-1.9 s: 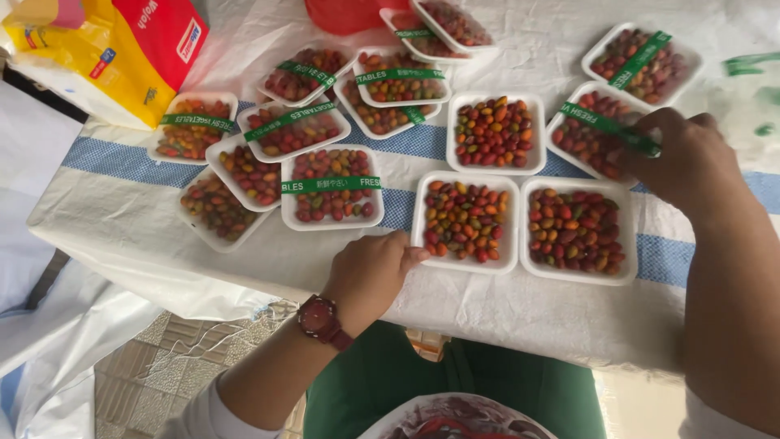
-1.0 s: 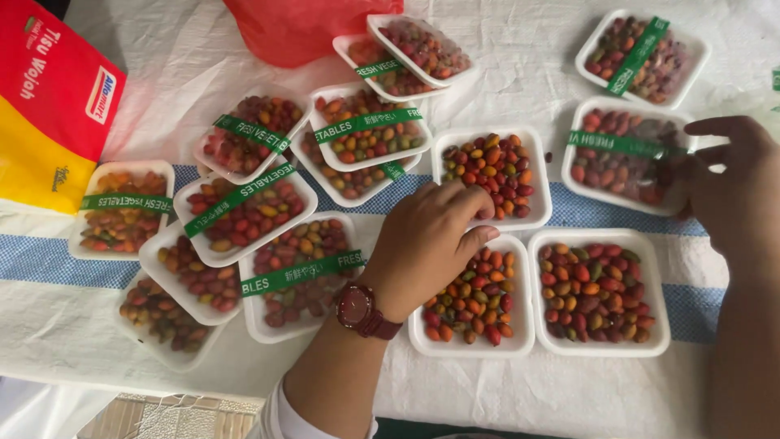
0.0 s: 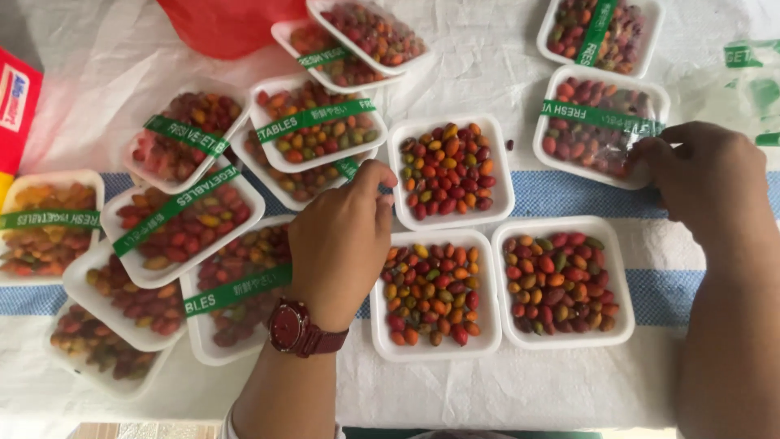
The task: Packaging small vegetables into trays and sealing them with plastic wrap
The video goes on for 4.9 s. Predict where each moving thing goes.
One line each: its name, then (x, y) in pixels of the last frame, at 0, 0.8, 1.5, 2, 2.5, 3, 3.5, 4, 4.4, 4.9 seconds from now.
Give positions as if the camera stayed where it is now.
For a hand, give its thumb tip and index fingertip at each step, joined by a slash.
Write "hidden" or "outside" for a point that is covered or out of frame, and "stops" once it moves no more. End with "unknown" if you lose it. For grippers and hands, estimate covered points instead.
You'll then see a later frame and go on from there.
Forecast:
plastic-wrapped white tray of small red vegetables with green tape: (602, 126) (478, 196) (490, 212) (525, 232) (492, 221) (492, 224) (483, 219) (453, 228) (494, 277) (497, 298)
left hand: (383, 205)/(389, 192) (454, 208)/(454, 160) (473, 211)/(461, 155) (479, 258)/(482, 283) (503, 266)/(495, 283) (507, 260)/(497, 223) (481, 252)/(419, 163) (347, 217)/(514, 184) (424, 241)/(550, 233) (438, 248)/(525, 277)
right hand: (646, 149)/(648, 157) (559, 195)/(551, 176) (572, 202)/(568, 160) (624, 232)/(582, 179) (567, 234)/(551, 192) (547, 260)/(544, 243) (540, 254)/(553, 203) (518, 281)/(528, 236) (588, 239)/(572, 218) (585, 257)/(559, 232)

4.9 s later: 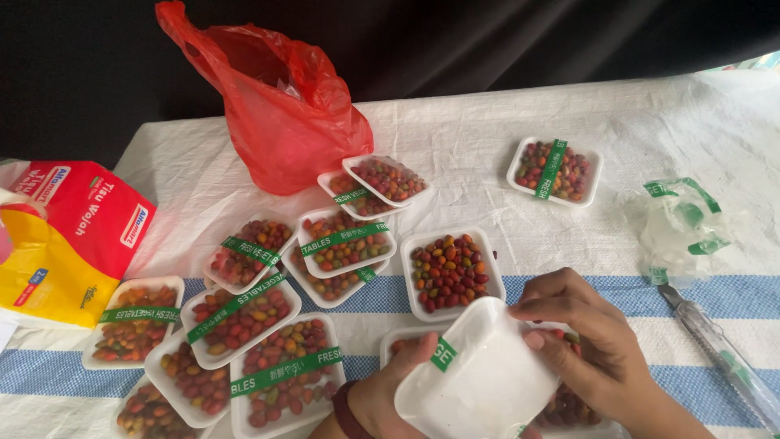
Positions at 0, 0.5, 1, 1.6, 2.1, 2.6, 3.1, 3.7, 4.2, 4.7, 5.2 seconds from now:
plastic-wrapped white tray of small red vegetables with green tape: (478, 373) (475, 372) (484, 362) (477, 349) (471, 335) (459, 326) (464, 335) (464, 330) (462, 328) (467, 326) (466, 334)
left hand: (431, 332)/(509, 360) (449, 413)/(497, 300) (480, 413)/(486, 290) (476, 392)/(475, 295) (490, 396)/(462, 273) (502, 380)/(431, 260) (503, 390)/(436, 264) (492, 390)/(446, 268) (485, 397)/(450, 271) (491, 393)/(450, 269) (499, 406)/(452, 279)
right hand: (533, 336)/(512, 316) (522, 385)/(507, 351) (518, 373)/(506, 365) (508, 403)/(498, 389) (498, 390)/(495, 366) (502, 367)/(499, 353) (498, 382)/(505, 378) (515, 351)/(508, 351) (508, 364)/(505, 333) (502, 373)/(512, 343) (504, 377)/(506, 380)

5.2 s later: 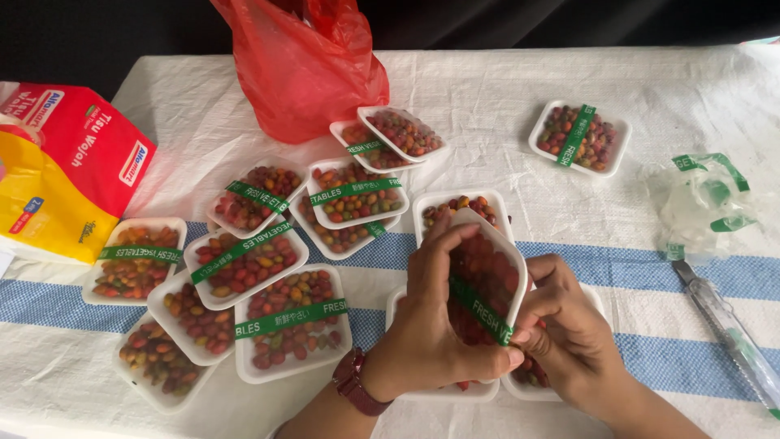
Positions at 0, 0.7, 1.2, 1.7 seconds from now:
left hand: (511, 357)/(472, 228) (509, 335)/(465, 222) (512, 351)/(468, 224) (472, 264)/(478, 245)
right hand: (517, 329)/(518, 333) (521, 312)/(520, 298) (519, 330)/(523, 339) (570, 270)/(569, 276)

